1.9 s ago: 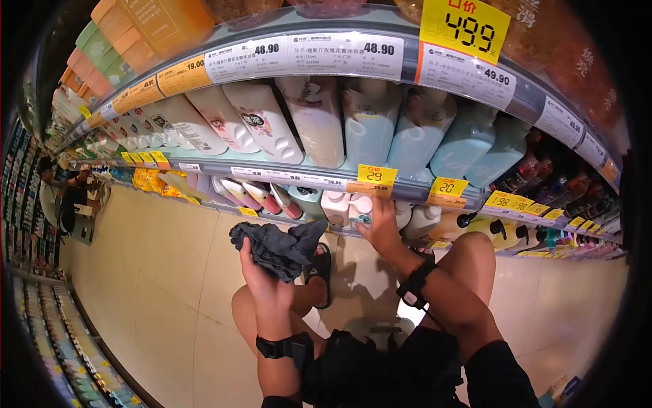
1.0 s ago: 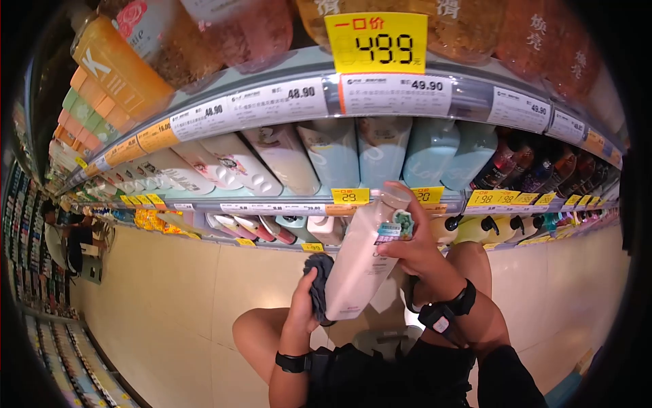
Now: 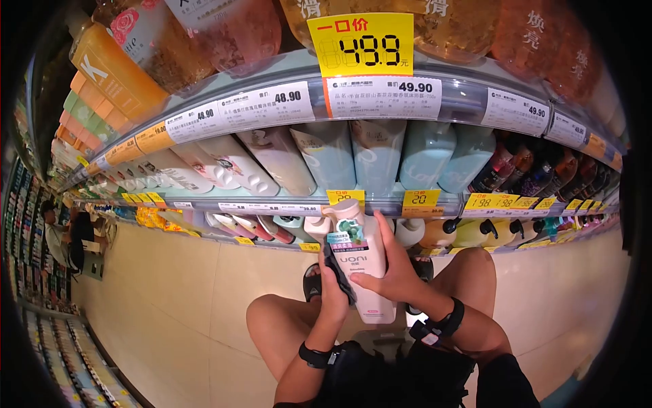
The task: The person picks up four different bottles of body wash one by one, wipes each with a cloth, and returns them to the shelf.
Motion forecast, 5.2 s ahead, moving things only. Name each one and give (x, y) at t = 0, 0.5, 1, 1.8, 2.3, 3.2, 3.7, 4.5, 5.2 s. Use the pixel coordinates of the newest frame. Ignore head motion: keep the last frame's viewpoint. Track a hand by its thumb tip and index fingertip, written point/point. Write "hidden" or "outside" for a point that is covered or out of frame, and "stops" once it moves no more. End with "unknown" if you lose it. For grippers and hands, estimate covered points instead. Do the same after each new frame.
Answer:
dark gray cloth: (339, 273) (327, 257) (320, 258) (314, 256) (316, 260) (311, 247) (346, 283) (365, 318) (266, 317)
pale pink UONI body wash bottle: (364, 263) (350, 248) (345, 250) (344, 250) (342, 251) (342, 253) (366, 254) (397, 341) (341, 245)
left hand: (321, 264)/(330, 240) (304, 250)/(317, 244) (298, 249)/(315, 250) (283, 249)/(302, 242) (286, 246)/(308, 251) (295, 246)/(299, 231) (329, 270)/(347, 256) (354, 301)/(366, 298) (237, 315)/(252, 296)
right hand: (356, 279)/(378, 212) (353, 274)/(364, 221) (349, 280)/(359, 225) (351, 280)/(360, 225) (352, 277)/(356, 227) (352, 280)/(355, 231) (359, 271)/(385, 202) (407, 372)/(399, 324) (341, 266)/(331, 236)

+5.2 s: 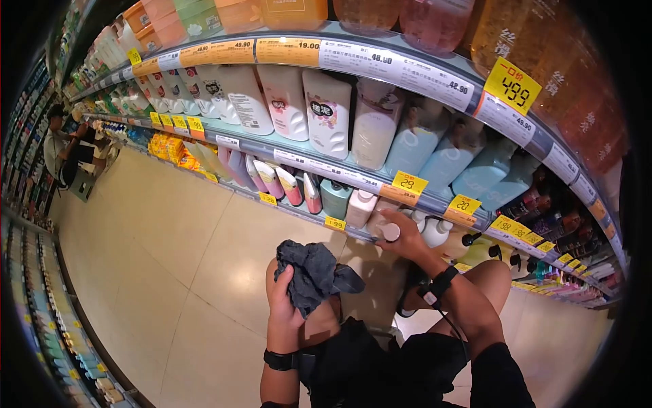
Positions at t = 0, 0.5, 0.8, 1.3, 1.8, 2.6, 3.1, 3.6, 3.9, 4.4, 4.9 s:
dark gray cloth: (314, 273) (312, 265) (315, 266) (368, 270) (420, 293) (429, 287) (407, 289) (388, 244) (394, 247) (391, 257) (399, 260)
amber bottle with black pump: (459, 243) (459, 243) (459, 243) (459, 243) (458, 242) (532, 285) (419, 248) (435, 253) (423, 263) (452, 258) (441, 262)
left hand: (285, 265)/(301, 250) (276, 256)/(298, 240) (280, 255)/(303, 240) (341, 253)/(362, 241) (404, 274)/(420, 263) (410, 268)/(433, 259) (370, 233)/(397, 234) (380, 236)/(406, 240) (391, 236)/(399, 237) (393, 265)/(387, 241) (398, 282)/(393, 244)
right hand: (380, 245)/(383, 214) (380, 223)/(392, 199) (387, 227)/(400, 204) (510, 280)/(510, 274) (454, 242)/(466, 237) (548, 296)/(553, 289) (434, 253)/(443, 220) (467, 240)/(455, 217) (431, 252)/(435, 238) (458, 245)/(457, 231) (469, 239)/(467, 234)

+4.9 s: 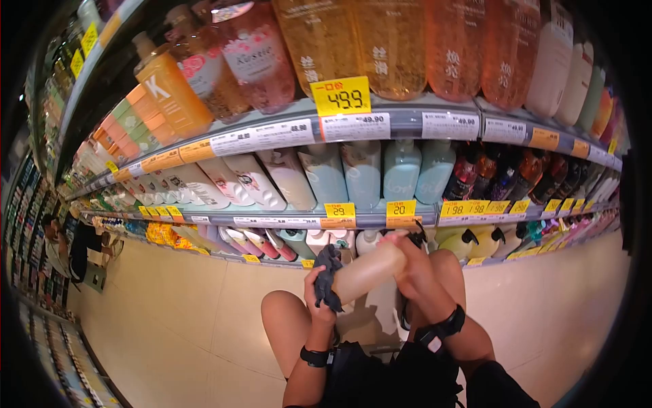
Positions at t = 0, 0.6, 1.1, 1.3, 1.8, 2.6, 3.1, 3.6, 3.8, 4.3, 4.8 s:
dark gray cloth: (327, 277) (306, 304) (273, 290) (279, 287) (284, 284) (272, 272) (261, 263) (260, 267) (268, 268) (283, 260) (321, 255)
pale pink UONI body wash bottle: (342, 241) (342, 241) (342, 241) (342, 241) (342, 241) (342, 241) (342, 241) (340, 243) (337, 247) (330, 256) (336, 265)
amber bottle with black pump: (371, 269) (424, 271) (425, 251) (424, 244) stops
left hand: (326, 295)/(322, 266) (278, 292)/(296, 283) (247, 283)/(258, 270) (252, 281)/(264, 267) (259, 275)/(272, 263) (257, 263)/(261, 252) (252, 258)/(248, 250) (247, 261)/(247, 252) (256, 263)/(254, 254) (279, 257)/(275, 248) (322, 254)/(315, 245)
right hand: (393, 240)/(392, 236) (446, 285)/(454, 273) (429, 245)/(435, 243) (426, 240)/(430, 237) (419, 240)/(428, 233) (321, 312)/(322, 304) (342, 256)/(348, 231) (340, 256)/(346, 234) (340, 261)/(340, 238) (329, 270)/(327, 242) (329, 276)/(324, 250)

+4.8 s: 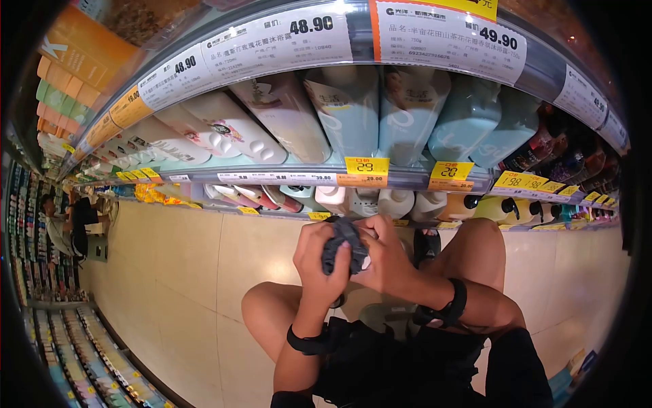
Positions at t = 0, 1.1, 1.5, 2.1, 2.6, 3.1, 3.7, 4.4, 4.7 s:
dark gray cloth: (343, 246) (352, 296) (347, 287) (338, 274) (327, 260) (343, 271) (349, 272) hidden hidden
pale pink UONI body wash bottle: (362, 250) (383, 250) (378, 264) (376, 245) (382, 231) (382, 234) (377, 253) (383, 262) (384, 260)
left hand: (345, 243)/(335, 231) (343, 253)/(383, 254) (330, 268)/(397, 269) (325, 269)/(366, 256) (314, 258)/(342, 244) (337, 262)/(368, 252) (364, 270)/(369, 255) (349, 266)/(396, 258) (358, 275)/(393, 263)
right hand: (353, 268)/(346, 233) (384, 225)/(379, 179) (388, 236)/(376, 186) (391, 235)/(393, 185) (407, 239)/(414, 163) (396, 217)/(400, 163) (374, 232)/(374, 186) (378, 206)/(369, 187) (377, 211)/(367, 186)

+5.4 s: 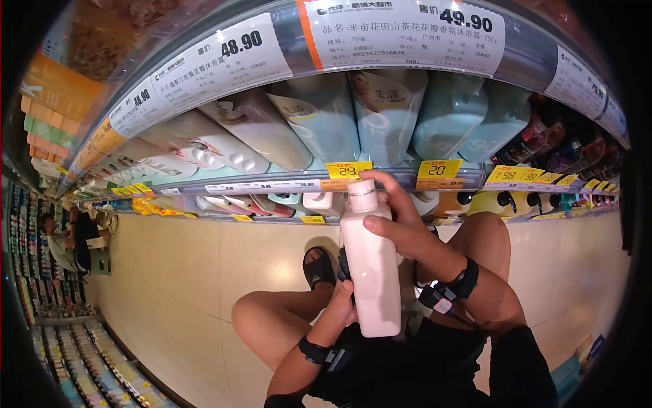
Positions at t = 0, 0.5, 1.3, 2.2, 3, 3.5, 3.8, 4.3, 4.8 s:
dark gray cloth: (343, 265) hidden hidden hidden (340, 265) (338, 265) (340, 257) (346, 285) (349, 285)
pale pink UONI body wash bottle: (371, 261) (361, 271) (370, 266) (368, 267) (363, 251) (363, 254) (369, 249) (372, 238) (376, 237)
left hand: (342, 280)/(375, 262) (319, 286)/(380, 263) (343, 277)/(389, 259) (334, 276)/(384, 261) (369, 270)/(356, 238) (367, 265)/(358, 242) (346, 264)/(356, 246) (327, 266)/(365, 254) (334, 266)/(370, 254)
right hand: (366, 224)/(361, 176) (354, 231)/(349, 185) (364, 213)/(353, 193) (356, 233)/(346, 206) (348, 236)/(353, 193) (350, 228)/(347, 199) (360, 221)/(358, 191) (378, 218)/(375, 175) (411, 194)/(372, 166)

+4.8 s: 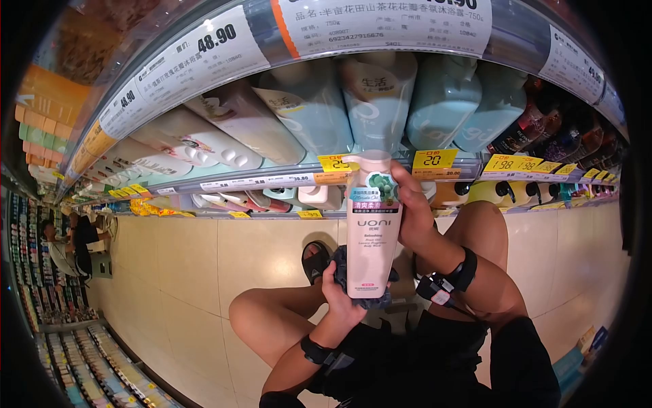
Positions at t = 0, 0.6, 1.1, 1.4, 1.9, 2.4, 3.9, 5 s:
dark gray cloth: (346, 279) (344, 280) (344, 280) (344, 280) (344, 280) (344, 279) (334, 263) (311, 228)
pale pink UONI body wash bottle: (372, 230) (368, 230) (367, 230) (368, 230) (368, 231) (367, 231) (366, 255) (293, 251)
left hand: (331, 261)/(367, 247) (336, 261)/(367, 249) (334, 262)/(367, 250) (334, 261)/(367, 249) (336, 261)/(368, 250) (337, 262)/(368, 250) (347, 276)/(355, 240) (273, 275)/(274, 221)
right hand: (405, 185)/(365, 158) (401, 189)/(360, 160) (396, 196)/(361, 160) (396, 198)/(363, 159) (393, 203)/(364, 159) (393, 203)/(364, 158) (343, 232)/(330, 199) (336, 277)/(334, 222)

